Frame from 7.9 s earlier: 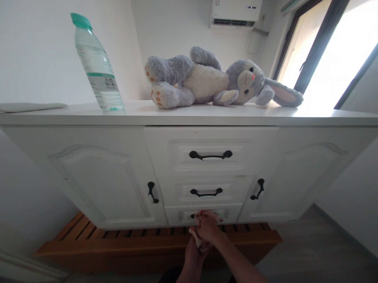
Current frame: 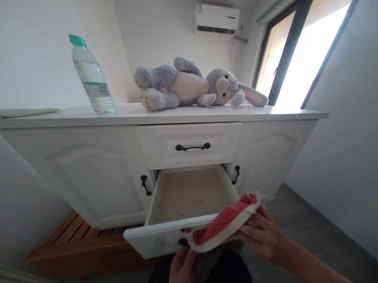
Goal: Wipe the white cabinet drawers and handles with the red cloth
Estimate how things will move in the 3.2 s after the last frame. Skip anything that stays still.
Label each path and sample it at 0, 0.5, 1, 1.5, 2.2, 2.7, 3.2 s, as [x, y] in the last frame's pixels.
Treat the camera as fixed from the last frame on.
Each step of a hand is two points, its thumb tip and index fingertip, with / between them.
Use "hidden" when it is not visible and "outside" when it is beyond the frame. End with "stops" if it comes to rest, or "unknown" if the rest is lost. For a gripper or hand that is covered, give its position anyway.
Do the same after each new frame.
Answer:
red and white cloth: [224, 222] [254, 230] [180, 173] [166, 175] [219, 185] [164, 193] [174, 177]
white drawer with black handle: [188, 238] [195, 192] [196, 176] stops
left hand: [195, 246]/[195, 248] [191, 195]/[194, 197] unknown
right hand: [242, 233]/[235, 231] [255, 216]/[250, 210] [183, 194]/[177, 183] [175, 183]/[170, 180] [220, 196]/[214, 191] [165, 204]/[163, 203] [174, 191]/[169, 185]

